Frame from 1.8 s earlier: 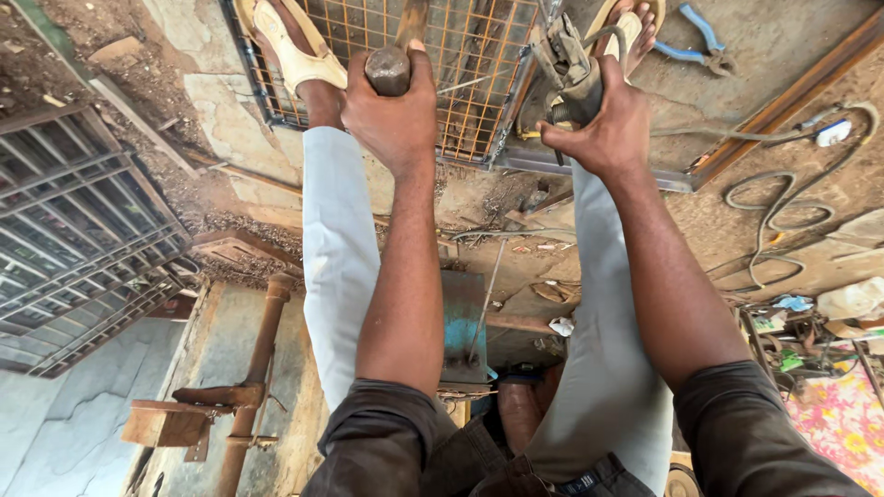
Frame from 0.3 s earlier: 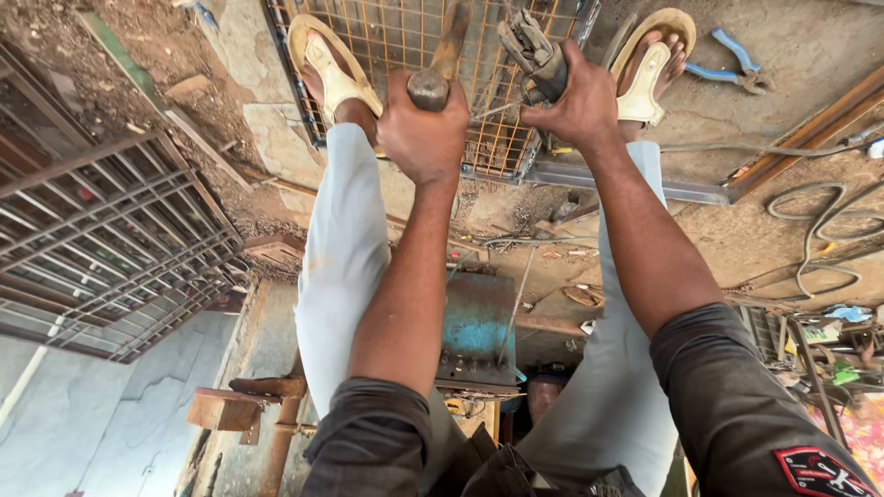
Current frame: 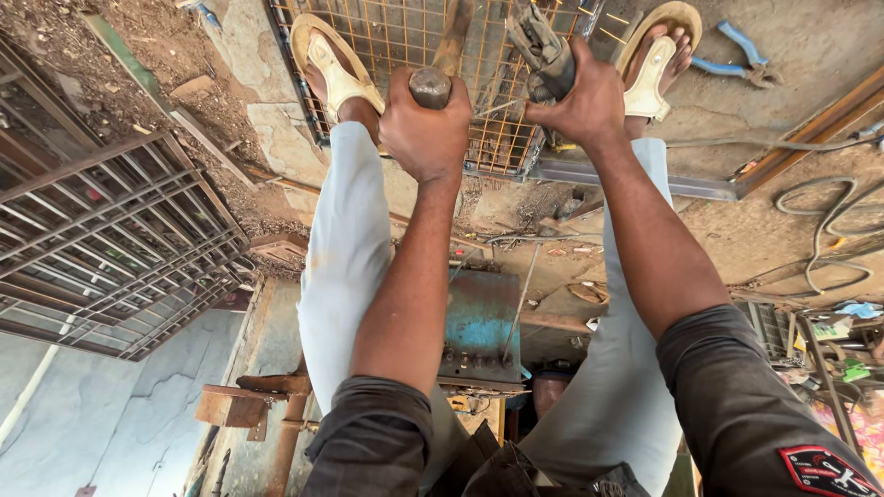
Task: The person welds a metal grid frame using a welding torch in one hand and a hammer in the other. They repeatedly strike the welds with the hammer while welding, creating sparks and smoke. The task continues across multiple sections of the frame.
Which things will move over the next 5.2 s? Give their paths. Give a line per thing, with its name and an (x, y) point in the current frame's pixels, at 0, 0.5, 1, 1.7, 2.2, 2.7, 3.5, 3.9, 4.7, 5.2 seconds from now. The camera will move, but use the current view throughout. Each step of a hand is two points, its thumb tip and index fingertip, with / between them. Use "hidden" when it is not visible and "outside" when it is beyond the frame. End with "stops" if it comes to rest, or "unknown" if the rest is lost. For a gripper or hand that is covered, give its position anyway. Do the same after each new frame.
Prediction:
welding torch (electrode holder): (547, 58) (551, 63) (590, 66) (569, 73) (567, 70) (561, 67) (578, 76) (542, 61) (588, 68) (564, 77)
right hand: (533, 107)/(568, 51) (528, 102)/(564, 48) (561, 72)/(585, 47) (527, 93)/(566, 54) (529, 86)/(564, 58) (521, 95)/(558, 53) (569, 59)/(572, 67) (542, 96)/(571, 55) (549, 77)/(593, 43) (523, 97)/(558, 62)

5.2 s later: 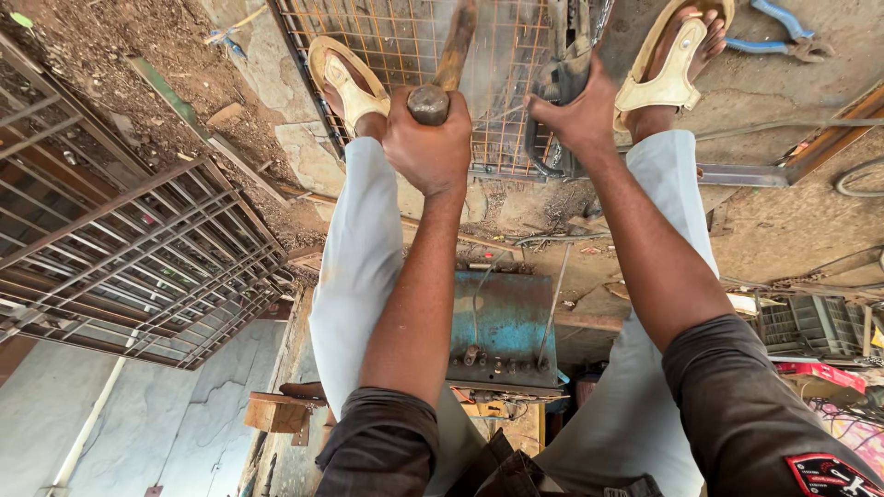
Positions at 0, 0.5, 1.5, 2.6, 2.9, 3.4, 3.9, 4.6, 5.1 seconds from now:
wooden-handled hammer: (446, 73) (446, 74) (441, 69) (438, 86) (437, 77) (487, 79) (493, 68) (516, 74) (522, 54)
welding torch (electrode holder): (569, 72) (570, 69) (563, 70) (528, 58) (583, 87) (622, 83) (616, 77) stops
left hand: (444, 89)/(425, 95) (445, 92)/(426, 98) (440, 90)/(418, 94) (447, 106)/(425, 110) (448, 98)/(425, 90) (492, 105)/(468, 97) (492, 97)/(473, 95) (515, 105)/(493, 97) (525, 103)/(507, 85)
right hand: (528, 97)/(562, 57) (529, 96)/(563, 51) (521, 98)/(562, 51) (495, 91)/(525, 40) (542, 122)/(587, 67) (578, 107)/(631, 59) (574, 105)/(625, 56) (573, 103)/(617, 60) (574, 111)/(621, 64)

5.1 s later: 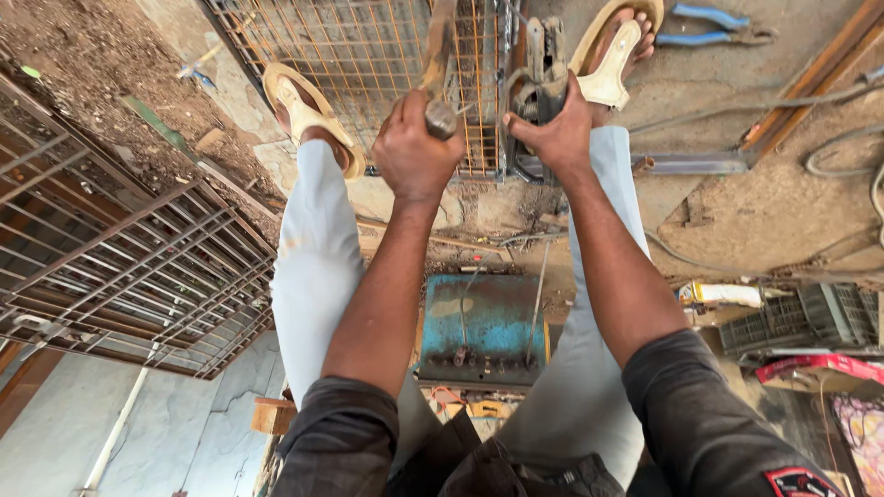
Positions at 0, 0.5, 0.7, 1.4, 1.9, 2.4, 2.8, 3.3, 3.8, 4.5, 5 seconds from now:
wooden-handled hammer: (437, 70) (414, 58) (410, 76) (416, 52) (422, 65) (411, 71) (416, 58) (421, 58) (422, 28) (383, 68) (397, 60)
welding torch (electrode holder): (543, 86) (615, 105) (608, 81) (614, 66) (612, 67) (614, 61) (615, 71) (619, 72) (605, 70) (612, 63) (615, 57)
left hand: (447, 115)/(426, 100) (412, 90)/(384, 79) (409, 109)/(385, 109) (422, 73)/(396, 74) (402, 80)/(400, 109) (380, 91)/(379, 105) (392, 63)/(384, 79) (383, 59)/(368, 69) (395, 17)/(388, 44) (352, 63)/(345, 75) (364, 60)/(354, 71)
right hand: (509, 118)/(550, 70) (550, 128)/(612, 92) (546, 110)/(601, 65) (547, 94)/(599, 54) (552, 95)/(601, 53) (548, 95)/(596, 62) (551, 95)/(599, 46) (552, 96)/(604, 55) (548, 98)/(596, 56) (557, 102)/(600, 59) (557, 101)/(600, 67)

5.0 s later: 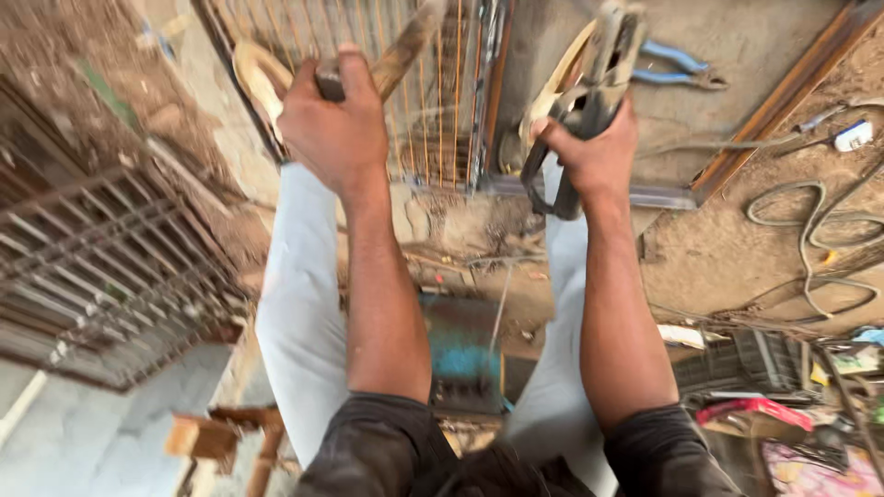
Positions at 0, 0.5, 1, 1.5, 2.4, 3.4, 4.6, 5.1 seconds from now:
wooden-handled hammer: (387, 66) (389, 40) (396, 71) (388, 58) (442, 54) (370, 208) (367, 232) (363, 232)
welding torch (electrode holder): (602, 94) (607, 82) (604, 93) (605, 105) (604, 89) (504, 149) (479, 90) (473, 95)
left hand: (353, 60)/(339, 71) (359, 26)/(358, 57) (367, 69)/(354, 84) (351, 25)/(333, 42) (424, 63)/(405, 74) (367, 226)/(352, 222) (370, 255)/(362, 259) (365, 256)/(356, 258)
right hand: (543, 130)/(587, 101) (546, 118)/(592, 91) (549, 125)/(593, 99) (545, 126)/(594, 96) (545, 111)/(589, 74) (492, 168)/(516, 127) (457, 83)/(481, 77) (464, 101)/(477, 82)

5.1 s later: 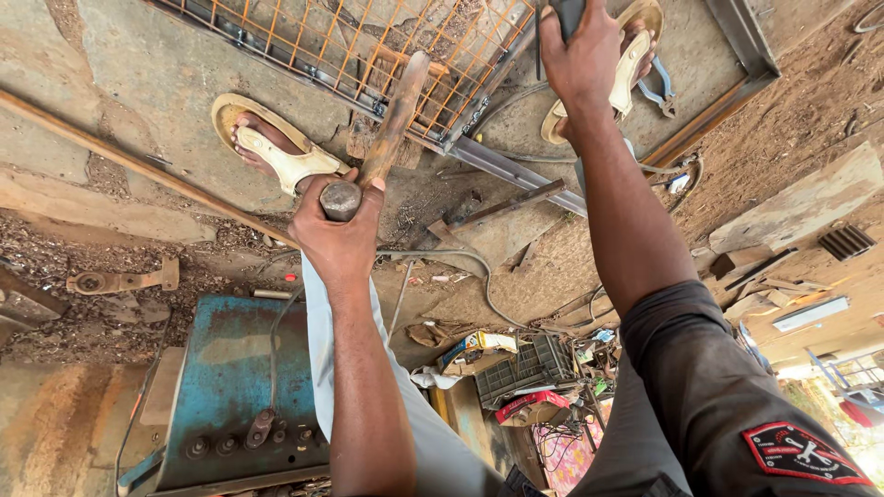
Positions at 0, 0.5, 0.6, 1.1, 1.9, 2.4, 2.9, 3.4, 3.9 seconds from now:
wooden-handled hammer: (384, 142) (382, 143) (383, 142) (383, 143) (381, 142) (378, 141) (347, 140) (326, 137) (329, 139)
welding torch (electrode holder): (566, 14) (579, 14) (588, 14) (591, 14) (592, 11) (570, 35) (491, 142) (482, 153) (530, 29)
left hand: (375, 184)/(351, 185) (373, 184)/(351, 182) (375, 184)/(353, 182) (372, 184)/(351, 183) (375, 183)/(352, 187) (373, 184)/(351, 184) (356, 179)/(329, 187) (361, 178)/(330, 185) (350, 182)/(330, 185)
right hand: (555, 16)/(575, 1) (566, 10)/(581, 7) (578, 7)/outside (576, 3)/(591, 5) outside/(589, 9) (555, 56)/(571, 27) (481, 169)/(504, 137) (476, 182)/(499, 152) (510, 56)/(547, 34)

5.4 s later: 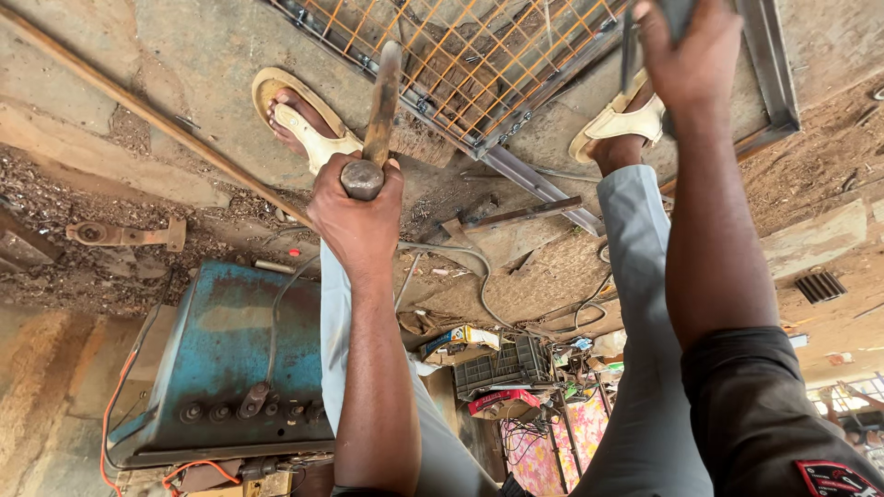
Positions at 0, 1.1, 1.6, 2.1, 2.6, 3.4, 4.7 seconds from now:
welding torch (electrode holder): (671, 17) (630, 12) (632, 10) (622, 28) (599, 73) (599, 69) (607, 63)
right hand: (641, 20)/(677, 8) (617, 9)/(637, 1) outside/(637, 2) outside/(627, 2) outside/(617, 1) outside outside

